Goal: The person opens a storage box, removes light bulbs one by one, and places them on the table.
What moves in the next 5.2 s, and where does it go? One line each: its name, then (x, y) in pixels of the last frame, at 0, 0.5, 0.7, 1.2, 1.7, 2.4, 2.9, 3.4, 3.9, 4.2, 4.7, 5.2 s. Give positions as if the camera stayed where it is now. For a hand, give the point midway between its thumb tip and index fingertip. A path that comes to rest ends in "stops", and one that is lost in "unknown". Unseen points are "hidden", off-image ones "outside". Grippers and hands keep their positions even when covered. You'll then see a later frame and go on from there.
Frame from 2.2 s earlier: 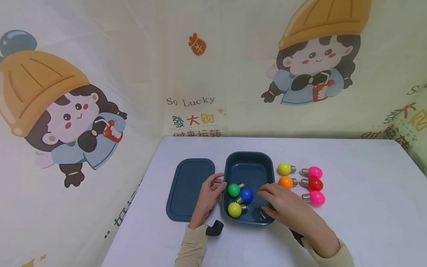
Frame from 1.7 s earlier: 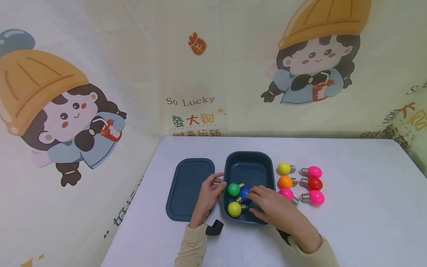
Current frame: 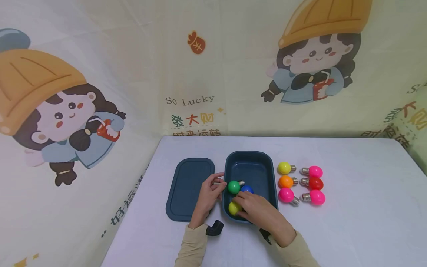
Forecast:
yellow light bulb: (235, 208) (235, 208) (235, 207) (239, 204) (248, 201) (264, 199) (277, 200) (285, 202) (287, 206) stops
right hand: (235, 212) (236, 211) (235, 211) (239, 208) (249, 206) (266, 206) (279, 207) (288, 210) (288, 214) stops

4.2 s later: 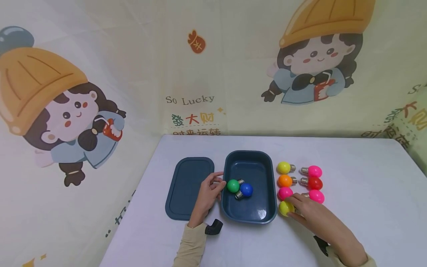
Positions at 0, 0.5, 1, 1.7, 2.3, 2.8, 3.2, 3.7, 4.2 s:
blue light bulb: (246, 191) (246, 191) (246, 191) (246, 191) (246, 191) (246, 191) (245, 192) (246, 198) (253, 195)
right hand: (287, 216) (288, 215) (288, 214) (272, 202) (257, 199) (248, 197) (246, 199) (246, 202) (254, 201)

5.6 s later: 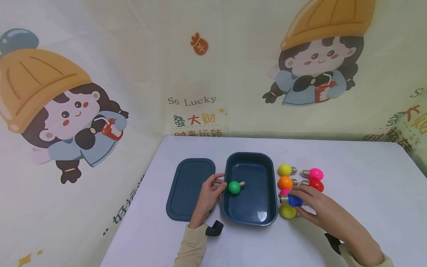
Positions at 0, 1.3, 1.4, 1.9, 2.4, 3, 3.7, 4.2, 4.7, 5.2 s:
blue light bulb: (293, 200) (315, 208) (316, 209) (318, 213) (319, 214) (322, 216) stops
right hand: (294, 207) (316, 217) (317, 218) (319, 222) (319, 222) (307, 215) (289, 202) (271, 201) (258, 198) (246, 195)

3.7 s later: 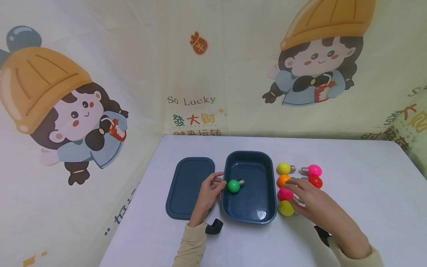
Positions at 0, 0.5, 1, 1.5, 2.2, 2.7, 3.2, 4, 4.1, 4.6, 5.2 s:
green light bulb: (234, 186) (234, 186) (234, 186) (234, 186) (234, 187) (235, 188) (236, 190) (237, 190) (239, 191) (248, 190) (262, 193)
right hand: (288, 200) (271, 199) (258, 196) (246, 193) (239, 191) (237, 191) (235, 192) (235, 193) (237, 193) (249, 193) (263, 197)

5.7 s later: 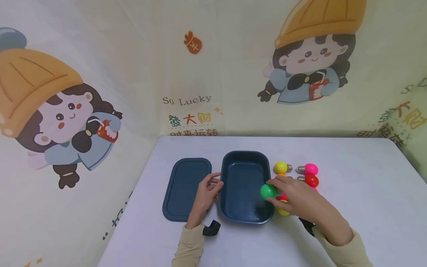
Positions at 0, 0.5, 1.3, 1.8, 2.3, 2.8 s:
green light bulb: (269, 192) (280, 197) (289, 209) (289, 216) (288, 220) (288, 221)
right hand: (269, 197) (280, 201) (289, 216) (287, 221) (287, 226) (288, 227)

